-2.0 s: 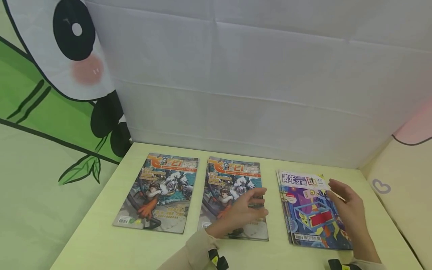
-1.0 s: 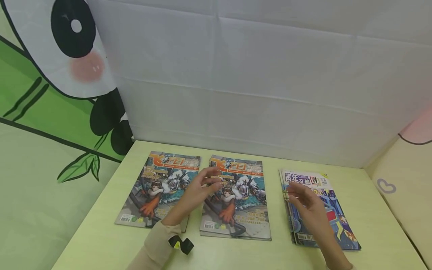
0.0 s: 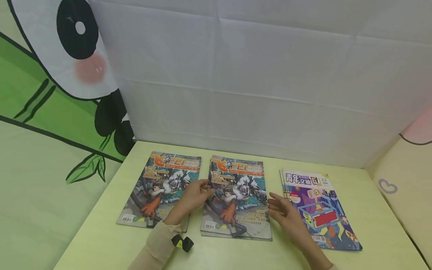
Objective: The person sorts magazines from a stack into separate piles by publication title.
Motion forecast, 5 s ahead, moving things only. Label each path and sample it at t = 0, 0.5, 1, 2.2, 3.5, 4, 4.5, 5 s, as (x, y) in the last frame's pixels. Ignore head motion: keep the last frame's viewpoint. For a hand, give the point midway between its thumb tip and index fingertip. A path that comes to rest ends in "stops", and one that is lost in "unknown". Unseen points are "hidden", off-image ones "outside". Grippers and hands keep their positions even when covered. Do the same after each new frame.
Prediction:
orange-titled FEI comic magazine: (237, 196) (242, 197) (245, 199) (247, 204) (235, 196) (220, 192) (201, 190) (182, 187)
left hand: (205, 184) (210, 187) (212, 191) (213, 195) (203, 185) (188, 178) (170, 177) (155, 173)
right hand: (261, 201) (264, 201) (269, 199) (268, 200) (259, 193) (242, 188) (224, 185) (204, 184)

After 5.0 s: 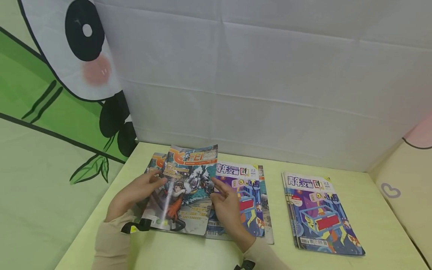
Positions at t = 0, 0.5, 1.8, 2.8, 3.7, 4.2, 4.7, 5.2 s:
orange-titled FEI comic magazine: (184, 188) (174, 189) (172, 192) stops
left hand: (157, 174) (147, 173) (144, 177) (143, 176) (169, 167) (191, 172) (199, 177) (205, 188)
right hand: (206, 185) (196, 185) (192, 189) (192, 191) (215, 184) (239, 186) (247, 187) (252, 188)

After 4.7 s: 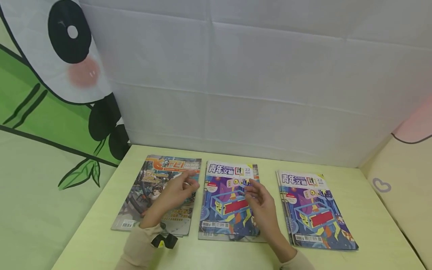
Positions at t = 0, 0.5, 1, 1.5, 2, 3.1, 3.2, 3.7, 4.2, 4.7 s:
purple illustrated magazine: (229, 197) (229, 197) (229, 197) (229, 198) (231, 200) (241, 194) (241, 195) (244, 196) (249, 196) (262, 198)
left hand: (193, 178) (200, 189) (201, 190) (198, 191) (201, 196) (208, 194) (209, 194) (212, 195) (217, 195) (230, 198)
right hand: (242, 186) (246, 188) (246, 189) (247, 188) (246, 188) (255, 187) (255, 188) (258, 186) (263, 186) (276, 188)

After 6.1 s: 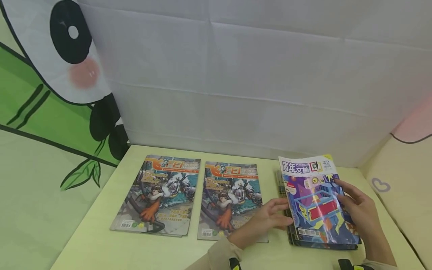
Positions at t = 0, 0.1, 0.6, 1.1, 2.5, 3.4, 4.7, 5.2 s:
purple illustrated magazine: (316, 198) (318, 200) (316, 205) stops
left hand: (283, 209) (285, 210) (284, 216) (284, 221) (254, 201) (201, 184) (196, 188) (198, 191)
right hand: (328, 185) (328, 186) (325, 190) (330, 192) (308, 186) (273, 183) (261, 194) (259, 196)

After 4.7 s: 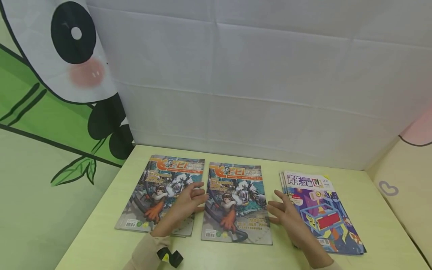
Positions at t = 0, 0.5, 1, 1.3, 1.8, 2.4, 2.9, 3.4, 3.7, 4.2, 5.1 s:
orange-titled FEI comic magazine: (236, 201) (239, 203) (239, 203) (240, 204) (239, 205) (238, 203) (217, 193) (194, 190) (181, 189) (169, 190) (167, 194)
left hand: (200, 188) (202, 192) (205, 192) (206, 198) (208, 201) (205, 195) (184, 183) (165, 178) (153, 176) (142, 176) (140, 176)
right hand: (265, 196) (263, 197) (264, 197) (261, 200) (260, 203) (259, 200) (239, 192) (215, 189) (202, 188) (189, 188) (190, 193)

